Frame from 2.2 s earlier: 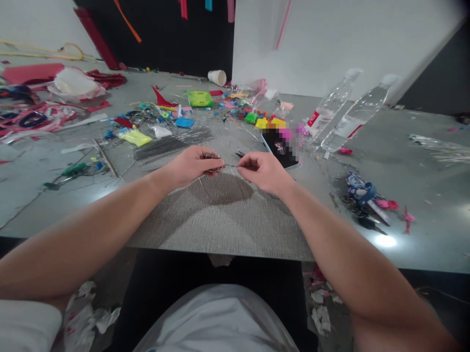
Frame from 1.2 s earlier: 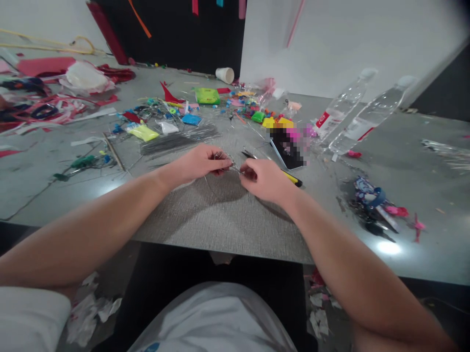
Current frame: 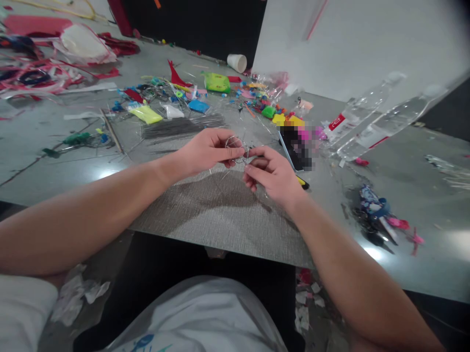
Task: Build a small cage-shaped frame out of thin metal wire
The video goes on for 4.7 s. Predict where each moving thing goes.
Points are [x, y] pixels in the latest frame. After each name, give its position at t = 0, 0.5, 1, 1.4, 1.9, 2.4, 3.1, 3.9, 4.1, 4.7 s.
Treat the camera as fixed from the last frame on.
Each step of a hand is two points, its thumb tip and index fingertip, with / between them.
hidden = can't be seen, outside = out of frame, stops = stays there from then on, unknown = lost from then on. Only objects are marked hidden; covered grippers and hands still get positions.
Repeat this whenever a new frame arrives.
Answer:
thin wire cage frame: [241, 154] [242, 157] [242, 158] [243, 159] [248, 162] [242, 157] [242, 146] stops
left hand: [246, 155]/[241, 155] [249, 155]/[240, 154] [250, 159]/[242, 158] [249, 160]/[241, 156] [249, 172]/[247, 167] [245, 163]/[241, 161] [242, 158]/[242, 153] [242, 160]/[243, 158] stops
right hand: [243, 167]/[248, 159] [245, 170]/[250, 163] [245, 164]/[248, 169] [244, 165]/[247, 169] [247, 159]/[251, 163] [299, 149]/[306, 148] [303, 153]/[304, 152] [283, 157]/[305, 142] [286, 152]/[305, 142] [302, 160]/[301, 154]

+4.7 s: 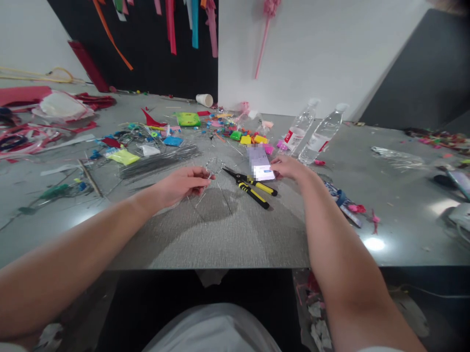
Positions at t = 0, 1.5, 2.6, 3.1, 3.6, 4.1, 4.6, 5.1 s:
left hand: [212, 182]/[214, 181] [210, 178]/[211, 178] [209, 178]/[211, 178] [210, 178]/[211, 177] [209, 178]/[210, 176] [209, 177]/[210, 176] [209, 177]/[209, 177] [214, 191]/[213, 193]

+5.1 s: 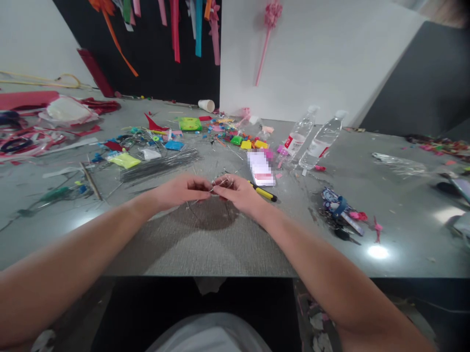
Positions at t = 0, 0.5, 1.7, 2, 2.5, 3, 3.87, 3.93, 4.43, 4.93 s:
thin wire cage frame: [217, 186] [226, 187] [227, 188] [228, 185] [231, 182] [233, 180] [252, 162] [251, 161] [248, 168] [248, 167]
short straight metal wire: hidden hidden [180, 164] [195, 183] [176, 165] [167, 182] [158, 161] [157, 160] [165, 183] [171, 180]
left hand: [213, 196]/[212, 198] [185, 170]/[181, 168] [176, 169]/[178, 166] [192, 183]/[186, 183] [172, 168]/[171, 168] [161, 186]/[162, 183] [155, 163]/[156, 166] [154, 162]/[157, 163] [158, 185]/[161, 189] [159, 187]/[167, 186]
right hand: [212, 188]/[215, 187] [217, 189]/[220, 191] [217, 190]/[221, 192] [219, 188]/[224, 190] [223, 184]/[226, 188] [224, 181]/[228, 185] [244, 160]/[250, 166] [244, 161]/[249, 166] [240, 166]/[243, 172] [240, 166]/[243, 171]

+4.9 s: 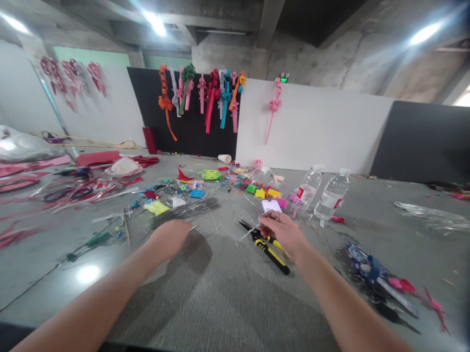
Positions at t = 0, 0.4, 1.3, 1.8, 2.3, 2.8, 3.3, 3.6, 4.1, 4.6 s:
thin wire cage frame: [266, 220] [268, 218] [292, 213] [245, 244] [244, 246] [244, 248] [243, 247] [243, 245] [267, 225] [259, 228]
short straight metal wire: [193, 228] [188, 218] [187, 210] [187, 213] [188, 211] [190, 219] [185, 237] [192, 234] stops
left hand: [182, 234]/[189, 233] [185, 220]/[187, 221] [188, 217]/[189, 213] [190, 215]/[186, 214] [187, 215]/[188, 212] [189, 221]/[187, 222] [182, 239]/[180, 240] [181, 239]/[177, 242] [181, 238]/[179, 241] [182, 238]/[181, 240]
right hand: [259, 219]/[262, 223] [260, 218]/[263, 222] [288, 203]/[288, 209] [237, 252]/[244, 251] [236, 251]/[243, 252] [237, 250]/[243, 251] [237, 249]/[243, 251] [237, 248]/[243, 251] [259, 219]/[265, 223] [254, 225]/[259, 228]

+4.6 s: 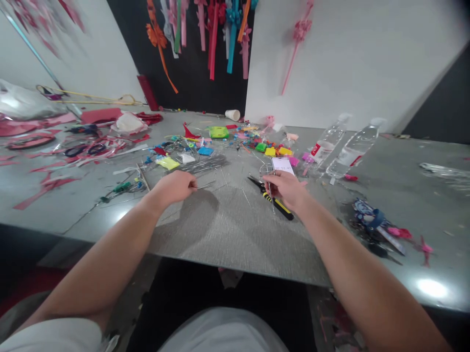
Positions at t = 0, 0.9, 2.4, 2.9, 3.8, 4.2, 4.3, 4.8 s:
thin wire cage frame: [267, 181] [264, 185] [254, 176] stops
short straight metal wire: [203, 187] [209, 174] [249, 182] [252, 180] [253, 182] hidden hidden hidden
left hand: [194, 189]/[193, 191] [210, 177]/[208, 180] [251, 184]/[249, 179] [252, 183]/[248, 181] [251, 186]/[248, 183] [254, 182]/[250, 181] stops
right hand: [263, 178]/[268, 181] [257, 181]/[261, 184] [253, 183]/[258, 181] [255, 182]/[257, 179] [255, 186]/[257, 182] [255, 184]/[258, 182] stops

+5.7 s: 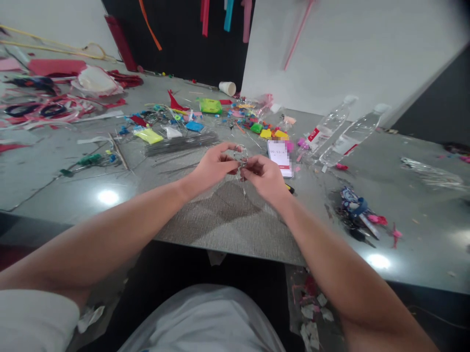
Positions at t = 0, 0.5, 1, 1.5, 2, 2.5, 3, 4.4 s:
left hand: [240, 165]/[242, 152] [240, 167]/[244, 162] [242, 166]/[242, 162] [238, 167]/[241, 164] [246, 169]/[250, 166] [245, 169]/[243, 165] [244, 174]/[244, 168] [246, 164]/[237, 163]
right hand: [240, 171]/[245, 166] [242, 168]/[245, 168] [244, 167]/[248, 164] [240, 169]/[241, 168] [250, 170]/[247, 169] [252, 170]/[250, 171] [250, 172]/[254, 177] [246, 162]/[248, 170]

